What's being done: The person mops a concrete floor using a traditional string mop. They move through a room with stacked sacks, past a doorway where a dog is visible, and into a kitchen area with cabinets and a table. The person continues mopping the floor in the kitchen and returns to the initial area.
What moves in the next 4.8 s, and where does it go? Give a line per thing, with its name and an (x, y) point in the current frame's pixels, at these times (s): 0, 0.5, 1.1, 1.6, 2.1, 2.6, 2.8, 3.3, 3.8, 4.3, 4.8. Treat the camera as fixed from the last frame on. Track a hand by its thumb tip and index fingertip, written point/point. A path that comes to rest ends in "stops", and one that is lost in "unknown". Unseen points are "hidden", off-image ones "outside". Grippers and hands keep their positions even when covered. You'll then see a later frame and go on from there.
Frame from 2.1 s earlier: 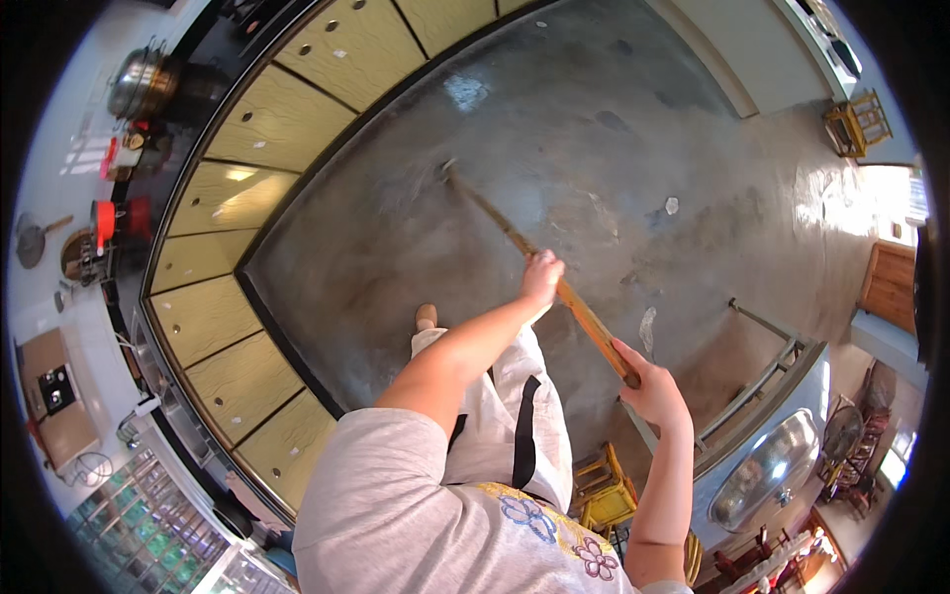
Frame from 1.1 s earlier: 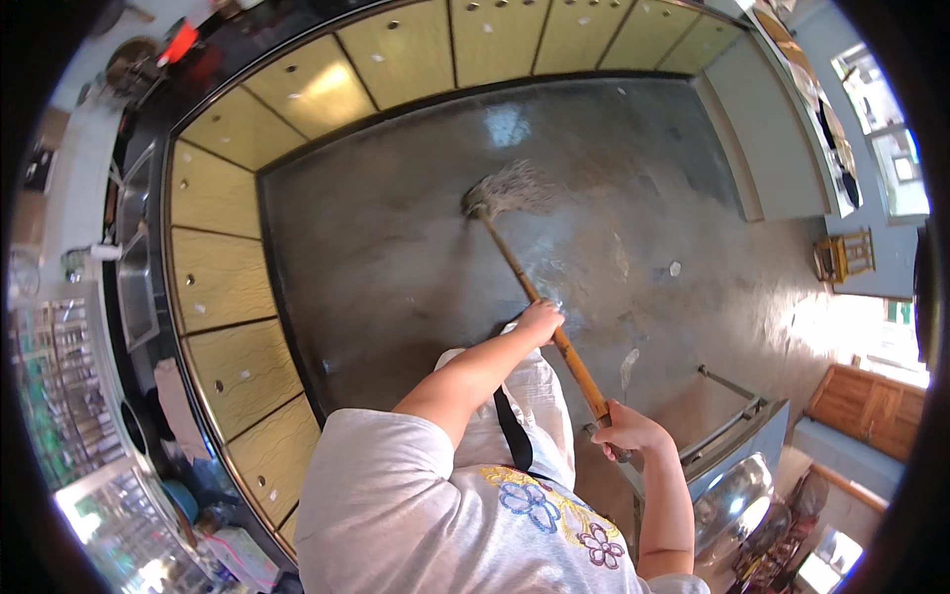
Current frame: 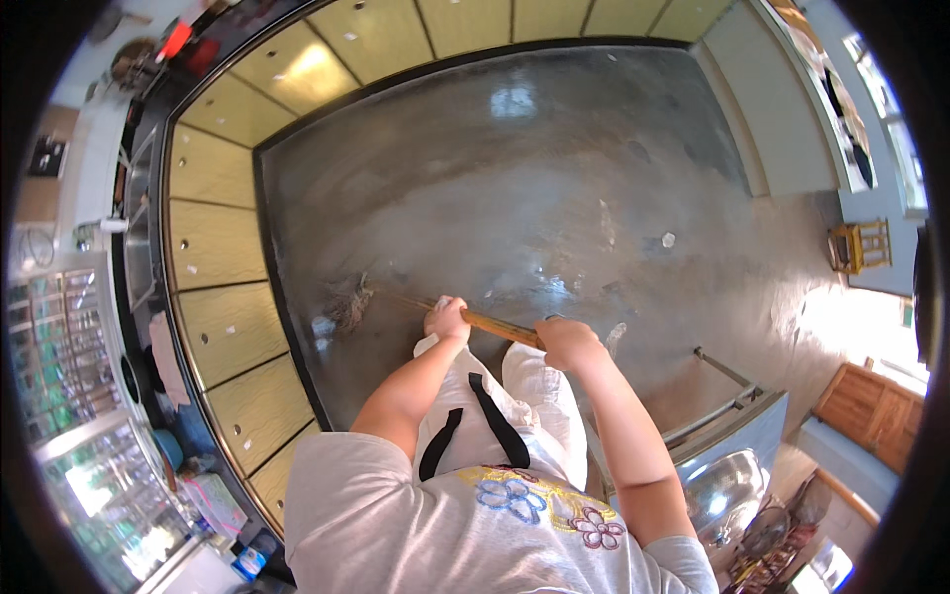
string mop with wooden handle: (426, 303) (632, 268) (607, 286) (424, 350) (394, 393) (523, 340) (586, 307) (694, 240) (752, 184) (776, 144) (792, 121)
left hand: (463, 314)/(463, 313) (638, 306)/(639, 306) (614, 335)/(617, 327) (481, 378)/(477, 366) (452, 396)/(447, 389) (555, 341)/(556, 340) (604, 310)/(603, 310) (669, 241)/(670, 242) (730, 189)/(731, 189) (758, 149)/(758, 148) (775, 125)/(777, 125)
right hand: (554, 352)/(545, 338) (687, 409)/(693, 387) (647, 421)/(648, 377) (535, 438)/(505, 407) (497, 422)/(464, 408) (642, 366)/(615, 355) (691, 338)/(670, 326) (756, 256)/(736, 243) (798, 203)/(784, 194) (816, 166)/(804, 153) (826, 144)/(817, 132)

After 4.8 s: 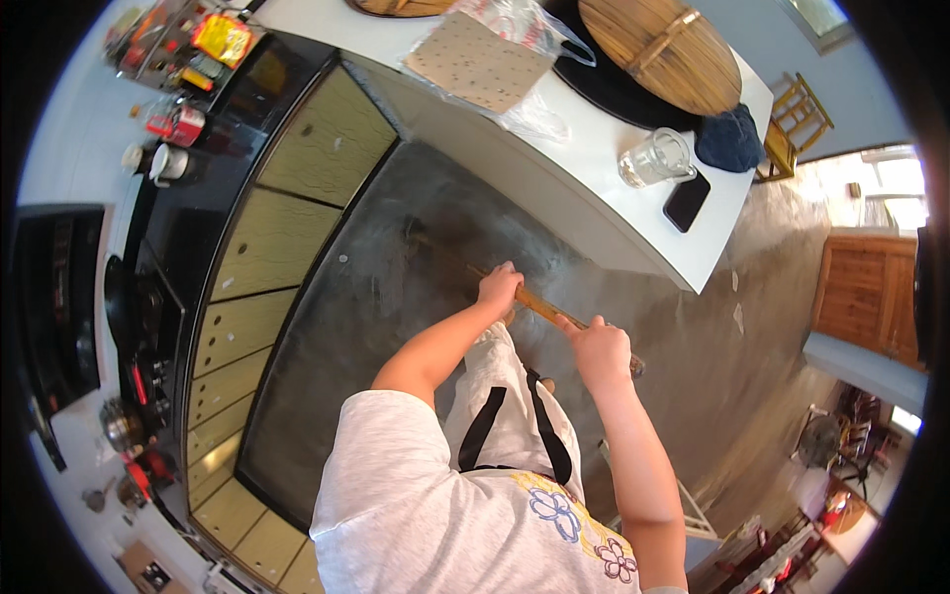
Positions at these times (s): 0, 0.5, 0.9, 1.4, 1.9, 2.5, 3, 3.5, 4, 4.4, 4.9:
string mop with wooden handle: (524, 297) (566, 348) (614, 409) (602, 467) (460, 442) (356, 470) (460, 530) (515, 571) (511, 557) (472, 545) (408, 546)
left hand: (514, 290)/(518, 287) (554, 330)/(553, 331) (605, 431)/(604, 430) (582, 500)/(584, 498) (484, 456)/(487, 453) (382, 462)/(383, 463) (466, 516)/(468, 517) (486, 566)/(484, 564) (490, 538)/(491, 534) (432, 518)/(432, 517) (377, 511)/(376, 514)
right hand: (586, 342)/(564, 317) (598, 423)/(592, 388) (623, 520)/(625, 494) (566, 585)/(589, 560) (481, 561)/(484, 532) (405, 543)/(397, 529) outside/(470, 589) outside (443, 563)/(456, 571) (371, 543)/(389, 551) (321, 533)/(335, 542)

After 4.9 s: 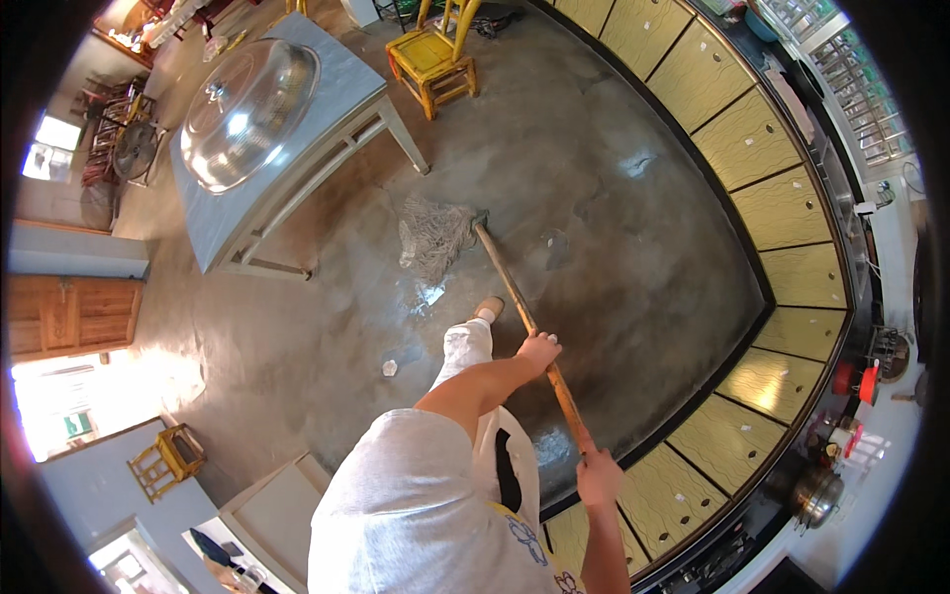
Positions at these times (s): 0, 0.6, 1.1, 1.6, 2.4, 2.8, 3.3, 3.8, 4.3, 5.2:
string mop with wooden handle: (518, 301) (535, 188) (499, 264) (381, 376) (220, 421) (229, 433) (206, 411) (170, 410) (142, 405) (130, 360)
left hand: (544, 362)/(551, 352) (536, 230)/(539, 227) (520, 308)/(521, 307) (438, 389)/(441, 385) (248, 411)/(249, 410) (258, 412)/(256, 411) (232, 373)/(227, 375) (186, 372)/(183, 377) (157, 381)/(155, 382) (135, 328)/(134, 333)
right hand: (586, 462)/(587, 427) (541, 311)/(557, 281) (534, 422)/(544, 377) (497, 475)/(482, 433) (244, 424)/(237, 415) (233, 397)/(228, 401) (157, 344)/(163, 359) (115, 357)/(122, 369) (103, 359)/(108, 371) (87, 308)/(92, 323)

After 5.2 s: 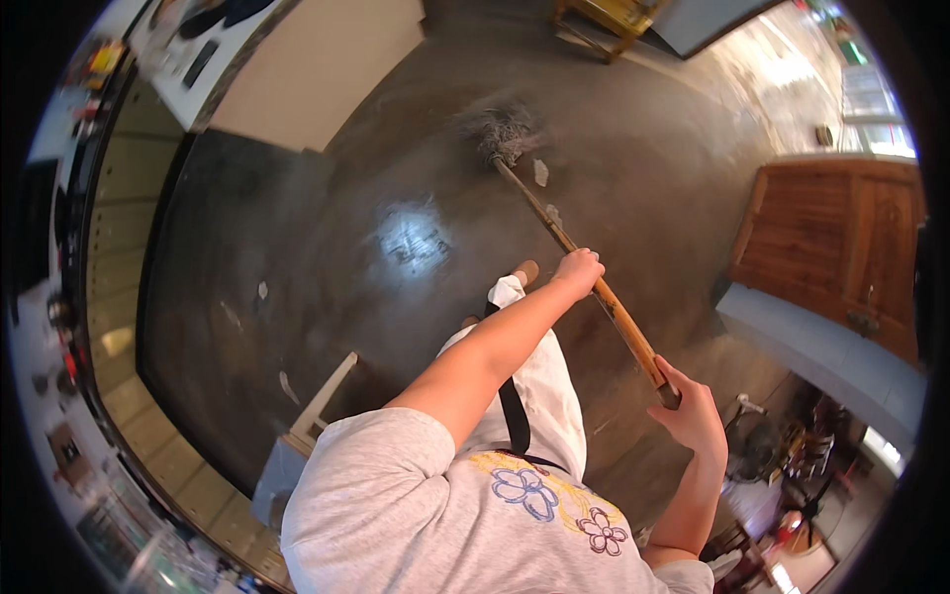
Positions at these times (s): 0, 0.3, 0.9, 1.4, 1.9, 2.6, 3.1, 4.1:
string mop with wooden handle: (561, 236) (450, 310) (437, 383) (648, 325) (716, 301) (612, 396) (510, 472) (705, 324)
left hand: (589, 289)/(595, 278) (501, 325)/(504, 316) (489, 369)/(490, 371) (652, 336)/(655, 336) (704, 334)/(704, 335) (645, 383)/(645, 379) (538, 451)/(539, 451) (712, 346)/(712, 345)
right hand: (657, 413)/(663, 357) (576, 444)/(565, 397) (590, 444)/(558, 421) (747, 415)/(740, 389) (728, 440)/(743, 404) (724, 485)/(716, 450) (599, 493)/(573, 478) (742, 406)/(739, 387)

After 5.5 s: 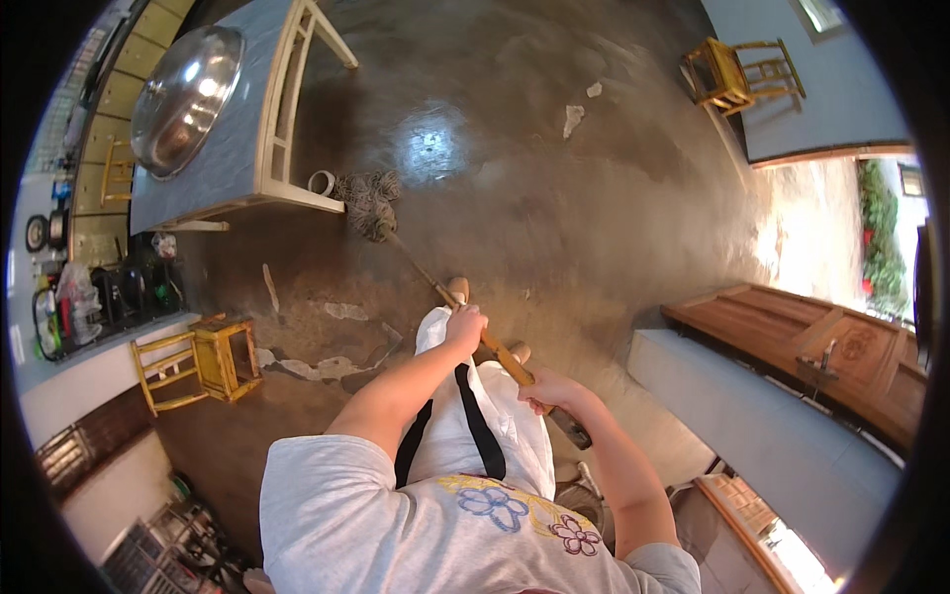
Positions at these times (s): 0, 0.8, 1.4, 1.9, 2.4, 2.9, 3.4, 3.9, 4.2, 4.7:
string mop with wooden handle: (447, 297) (623, 349) (487, 376) (277, 340) (321, 377) (483, 394) (635, 367) (706, 281) (687, 293) (569, 420)
left hand: (480, 327)/(480, 330) (610, 399)/(611, 398) (524, 405)/(528, 401) (313, 350)/(316, 349) (324, 366)/(325, 366) (508, 412)/(509, 413) (615, 399)/(613, 402) (679, 305)/(677, 305) (651, 310)/(649, 310) (524, 417)/(521, 415)
right hand: (519, 397)/(522, 392) (601, 469)/(606, 467) (521, 498)/(530, 484) (328, 408)/(332, 397) (346, 419)/(351, 418) (547, 485)/(554, 489) (619, 475)/(618, 479) (673, 351)/(671, 352) (645, 353)/(645, 353) (484, 468)/(481, 467)

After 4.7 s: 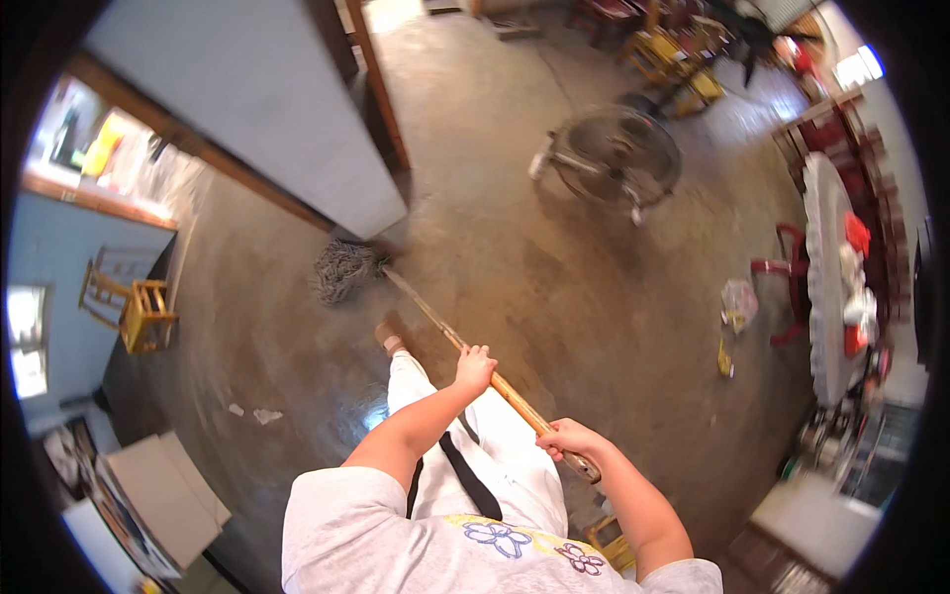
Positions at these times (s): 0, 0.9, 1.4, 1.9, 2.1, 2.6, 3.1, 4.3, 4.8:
string mop with wooden handle: (456, 340) (600, 370) (442, 420) (380, 453) (448, 463) (642, 478) (688, 490) (634, 512) (726, 493)
left hand: (488, 370)/(490, 371) (578, 407)/(578, 408) (461, 446)/(462, 446) (403, 455)/(408, 455) (459, 460)/(464, 458) (624, 492)/(628, 492) (656, 505)/(656, 506) (606, 518)/(608, 511) (698, 508)/(702, 506)
right hand: (536, 444)/(539, 443) (561, 475)/(564, 477) (468, 539)/(476, 541) (453, 530)/(442, 514) (526, 532)/(507, 516) (656, 564)/(659, 549) (651, 562)/(671, 546) (663, 575)/(663, 554) (736, 557)/(738, 541)

